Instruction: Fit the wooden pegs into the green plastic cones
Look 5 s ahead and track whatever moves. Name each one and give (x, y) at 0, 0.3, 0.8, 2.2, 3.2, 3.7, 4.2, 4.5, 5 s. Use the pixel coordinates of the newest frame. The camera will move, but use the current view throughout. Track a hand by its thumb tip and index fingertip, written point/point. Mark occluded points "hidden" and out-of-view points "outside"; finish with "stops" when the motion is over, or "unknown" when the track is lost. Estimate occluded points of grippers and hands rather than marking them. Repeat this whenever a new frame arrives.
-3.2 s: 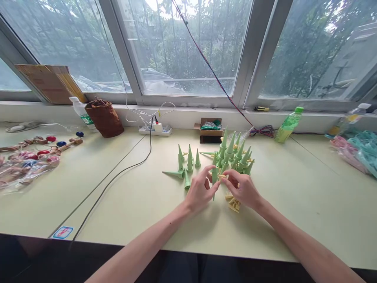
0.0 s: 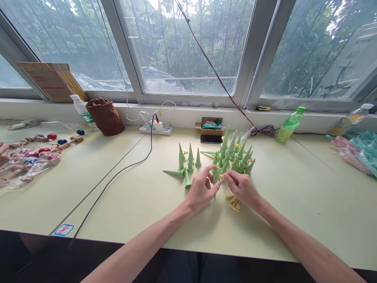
left hand: (221, 182)/(218, 169) (221, 182)/(218, 168) (221, 183)/(219, 169) (220, 181)/(218, 168) (220, 183)/(219, 170) (219, 183)/(219, 169) (221, 183)/(219, 168) (214, 174)/(216, 163) (216, 173)/(218, 172)

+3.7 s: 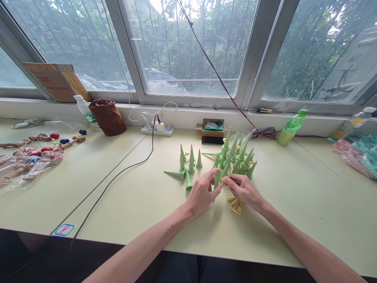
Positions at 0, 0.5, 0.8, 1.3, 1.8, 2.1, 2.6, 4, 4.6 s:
left hand: (220, 185)/(220, 171) (222, 185)/(221, 170) (215, 176)/(217, 164) (217, 175)/(219, 173) (216, 174)/(217, 175) (217, 175)/(218, 175) (224, 184)/(223, 182) stops

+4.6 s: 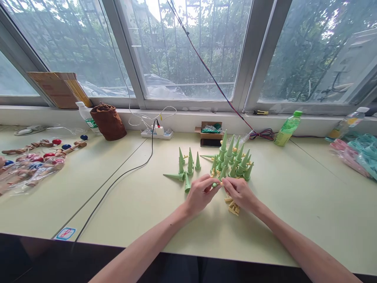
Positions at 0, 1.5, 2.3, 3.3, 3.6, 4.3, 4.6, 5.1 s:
green plastic cone: (214, 185) (174, 143) (181, 146) (186, 146) stops
left hand: (220, 185)/(221, 186) (179, 138)/(177, 143) (188, 144)/(183, 150) (188, 146)/(186, 149) (172, 142)/(171, 146) (177, 168)/(175, 173) stops

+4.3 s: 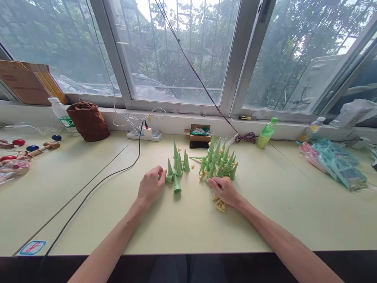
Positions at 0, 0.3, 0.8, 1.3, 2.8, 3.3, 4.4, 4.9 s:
green plastic cone: (168, 178) (169, 178) (169, 181) (171, 164) (197, 178) stops
small yellow wooden peg: hidden hidden hidden hidden (214, 199) (211, 194) (210, 180) (209, 179)
left hand: (166, 171)/(164, 176) (167, 173)/(165, 179) (167, 170)/(165, 178) (175, 164)/(174, 165) (199, 183)/(198, 184) (199, 183)/(199, 183) (199, 172)/(197, 169) (200, 172)/(196, 176)
right hand: (210, 179)/(216, 190) (210, 180)/(217, 190) (210, 180)/(218, 190) (209, 181)/(217, 192) (211, 196)/(214, 195) (210, 195)/(212, 196) (213, 179)/(210, 181) (215, 178)/(212, 180)

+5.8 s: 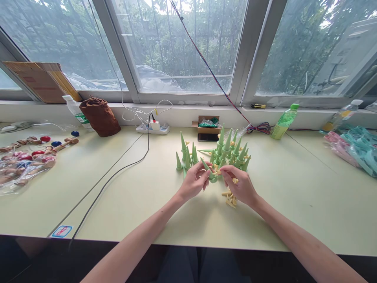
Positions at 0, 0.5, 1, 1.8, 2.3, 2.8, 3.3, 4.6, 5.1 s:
green plastic cone: (209, 172) (211, 173) (210, 173) (210, 173) (209, 171) (211, 173) (213, 172) (213, 180) (215, 170)
left hand: (213, 170)/(213, 168) (214, 171)/(214, 170) (214, 172)/(215, 169) (212, 177)/(216, 175) (211, 176)/(214, 172) (213, 179)/(218, 176) (209, 169)/(210, 166) (214, 174)/(215, 171) (211, 170)/(210, 167)
right hand: (223, 172)/(221, 174) (223, 173)/(220, 174) (220, 174)/(219, 177) (218, 175)/(220, 183) (216, 177)/(218, 181) (217, 177)/(222, 186) (221, 172)/(221, 179) (222, 173)/(227, 185) (224, 171)/(226, 182)

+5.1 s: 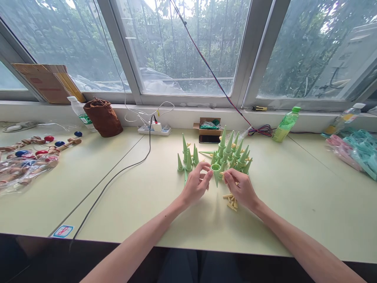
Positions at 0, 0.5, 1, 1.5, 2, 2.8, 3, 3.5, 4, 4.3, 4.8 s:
green plastic cone: (216, 172) (215, 178) (216, 177) (216, 173) (220, 173) (217, 185) (216, 183) (219, 169) (217, 177) stops
left hand: (212, 171)/(211, 169) (214, 170)/(213, 186) (219, 181)/(219, 179) (217, 180)/(221, 173) (214, 170)/(217, 173) (218, 181)/(219, 172) (218, 182)/(220, 172) (216, 174)/(213, 172) (214, 170)/(217, 187) (217, 174)/(215, 183) (219, 183)/(220, 175)

